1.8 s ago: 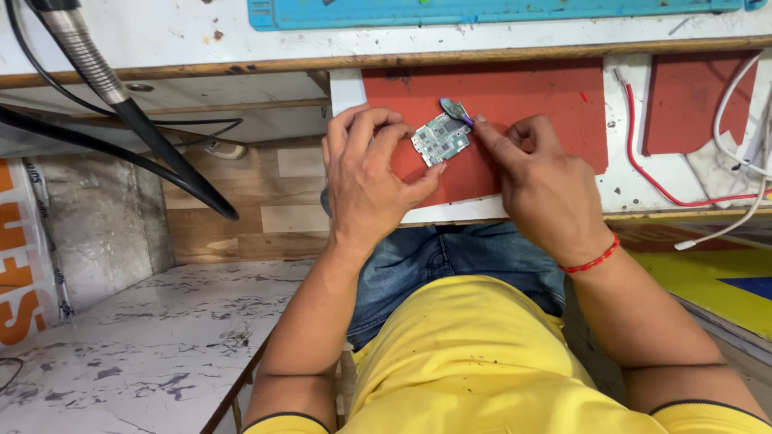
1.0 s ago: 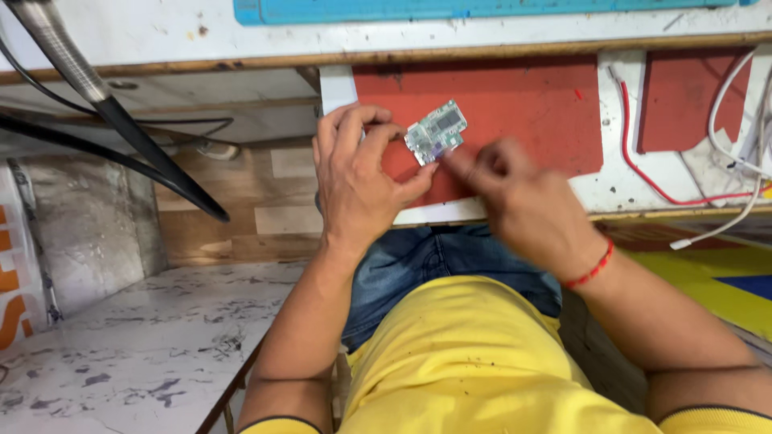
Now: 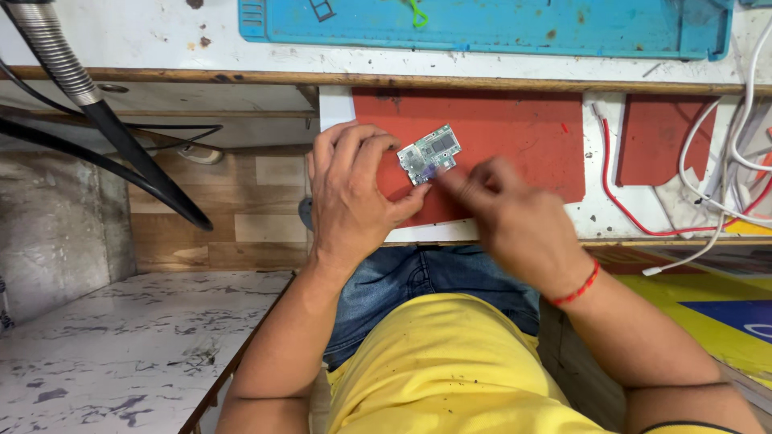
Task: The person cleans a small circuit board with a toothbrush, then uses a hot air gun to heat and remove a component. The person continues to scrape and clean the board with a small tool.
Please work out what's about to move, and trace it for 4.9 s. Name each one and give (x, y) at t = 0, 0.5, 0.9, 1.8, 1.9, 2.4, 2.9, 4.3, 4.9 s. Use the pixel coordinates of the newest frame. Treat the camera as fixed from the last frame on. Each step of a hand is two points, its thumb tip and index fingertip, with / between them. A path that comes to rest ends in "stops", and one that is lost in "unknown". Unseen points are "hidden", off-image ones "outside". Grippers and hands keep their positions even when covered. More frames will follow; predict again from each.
purple toothbrush: (429, 171) (437, 171) (431, 177) (457, 139) (430, 183) (418, 181) (422, 180) (441, 166) (443, 169)
right hand: (484, 211)/(445, 173) (488, 212)/(452, 171) (485, 207)/(443, 173) (500, 189)/(472, 148) (479, 211)/(443, 179) (476, 206)/(434, 175) (472, 210)/(433, 177) (489, 210)/(450, 164) (497, 208)/(453, 165)

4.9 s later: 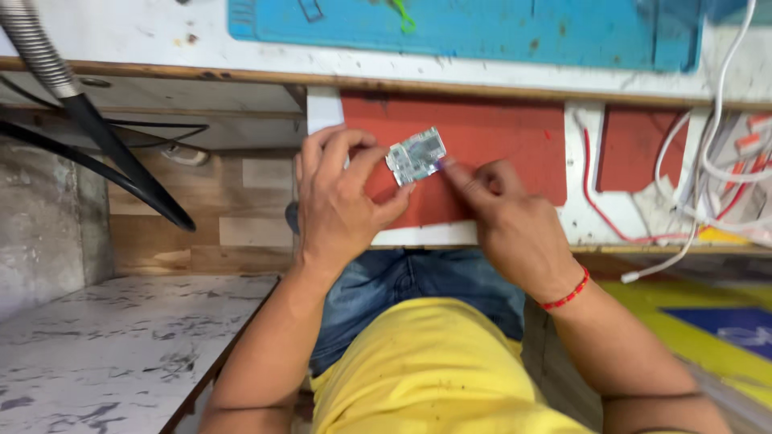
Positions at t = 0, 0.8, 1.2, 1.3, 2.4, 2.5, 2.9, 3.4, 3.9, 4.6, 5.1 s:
purple toothbrush: (439, 164) (440, 132) (442, 130) (434, 139) (426, 156) (436, 138) (427, 158) (429, 156) (411, 170) (422, 161) (435, 148)
right hand: (492, 205)/(450, 160) (478, 179)/(451, 142) (475, 186)/(444, 149) (476, 186)/(446, 147) (468, 194)/(432, 152) (474, 186)/(446, 144) (469, 200)/(438, 158) (472, 200)/(439, 157) (459, 204)/(421, 166) (468, 203)/(430, 162) (475, 192)/(446, 151)

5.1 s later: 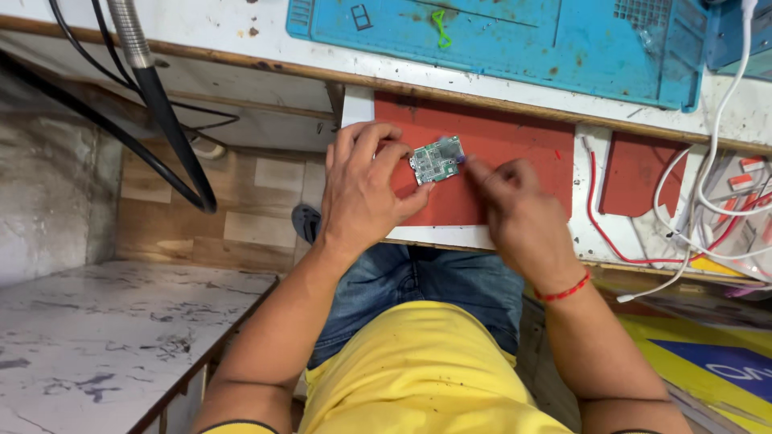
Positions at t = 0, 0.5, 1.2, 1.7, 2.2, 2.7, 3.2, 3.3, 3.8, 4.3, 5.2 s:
purple toothbrush: (458, 158) (457, 156) (446, 150) (446, 146) (451, 179) (455, 184) (456, 184) (465, 172) (467, 158) (462, 150) (436, 181)
small green circuit board: (437, 160) (435, 161) (431, 166) (431, 159) (441, 178) (443, 180) (445, 178) (443, 179) (442, 176) (439, 168) (439, 162)
left hand: (426, 190)/(409, 156) (423, 190)/(407, 153) (425, 193)/(405, 144) (425, 191)/(399, 139) (431, 209)/(412, 169) (433, 210)/(415, 171) (433, 207)/(416, 170) (433, 208)/(416, 171) (432, 207)/(415, 167) (429, 197)/(411, 162) (425, 194)/(409, 158)
right hand: (493, 201)/(469, 161) (494, 199)/(468, 160) (482, 192)/(458, 157) (483, 191)/(457, 146) (495, 225)/(462, 174) (494, 233)/(467, 182) (493, 227)/(466, 185) (499, 219)/(476, 176) (495, 203)/(479, 164) (496, 193)/(473, 157) (483, 216)/(452, 183)

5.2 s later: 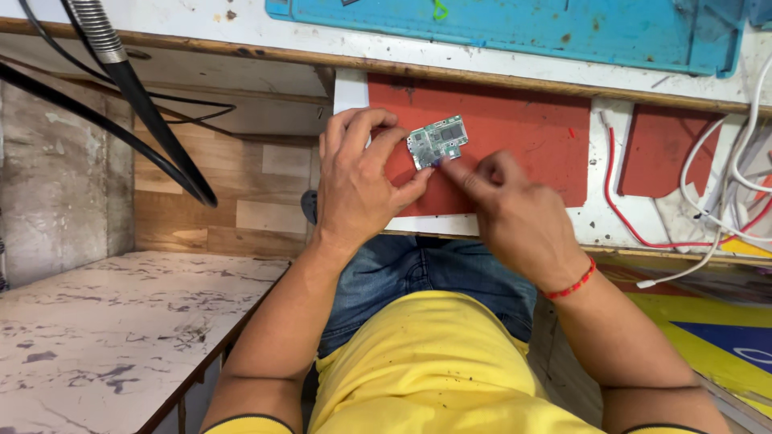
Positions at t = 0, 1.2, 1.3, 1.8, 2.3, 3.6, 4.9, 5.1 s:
purple toothbrush: (435, 162) (451, 137) (430, 169) (429, 164) (437, 150) (463, 122) (451, 144) (463, 129)
right hand: (486, 198)/(452, 164) (491, 184)/(461, 145) (475, 199)/(442, 165) (473, 197)/(440, 160) (486, 195)/(446, 151) (493, 171)/(472, 128) (495, 186)/(459, 145) (501, 181)/(474, 134)

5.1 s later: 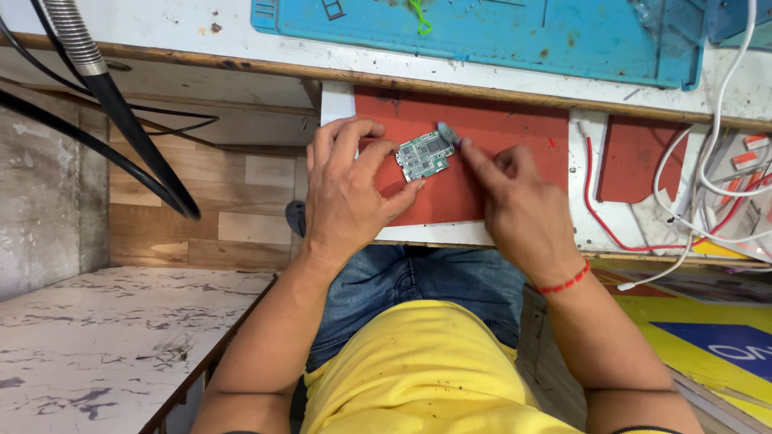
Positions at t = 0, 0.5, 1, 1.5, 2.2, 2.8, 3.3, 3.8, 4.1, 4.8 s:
purple toothbrush: (455, 140) (447, 136) (446, 159) (454, 168) (423, 175) (445, 150) (443, 152) (445, 146) (440, 151) (441, 161)
small green circuit board: (425, 156) (422, 156) (424, 155) (425, 172) (425, 155) stops
right hand: (493, 189)/(465, 144) (488, 184)/(456, 140) (495, 207)/(454, 160) (489, 208)/(460, 163) (477, 207)/(441, 167) (484, 194)/(455, 154) (482, 196)/(453, 156) (489, 200)/(459, 157) (482, 197)/(451, 154) (476, 187)/(448, 147)

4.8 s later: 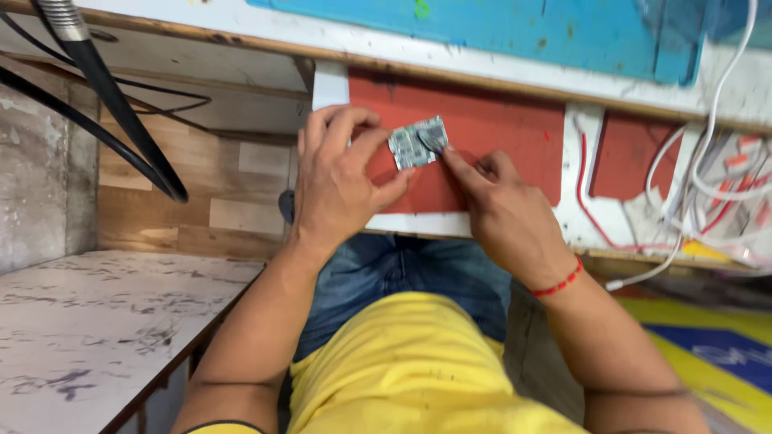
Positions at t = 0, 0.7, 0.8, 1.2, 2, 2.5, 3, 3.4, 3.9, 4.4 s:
purple toothbrush: (437, 148) (443, 119) (436, 147) (457, 129) (459, 133) (445, 133) (444, 124) (423, 164) (437, 153) (436, 149)
small green circuit board: (417, 143) (417, 142) (422, 150) (427, 152) (437, 154) (426, 149) stops
left hand: (408, 168)/(390, 129) (409, 175)/(388, 139) (417, 179)/(395, 139) (427, 188)/(403, 149) (425, 185)/(408, 148) (417, 177)/(401, 142) stops
right hand: (472, 176)/(445, 133) (488, 172)/(459, 132) (473, 183)/(450, 147) (490, 178)/(463, 150) (488, 187)/(464, 147) (475, 173)/(449, 138) (480, 174)/(451, 138) (476, 186)/(440, 151) stops

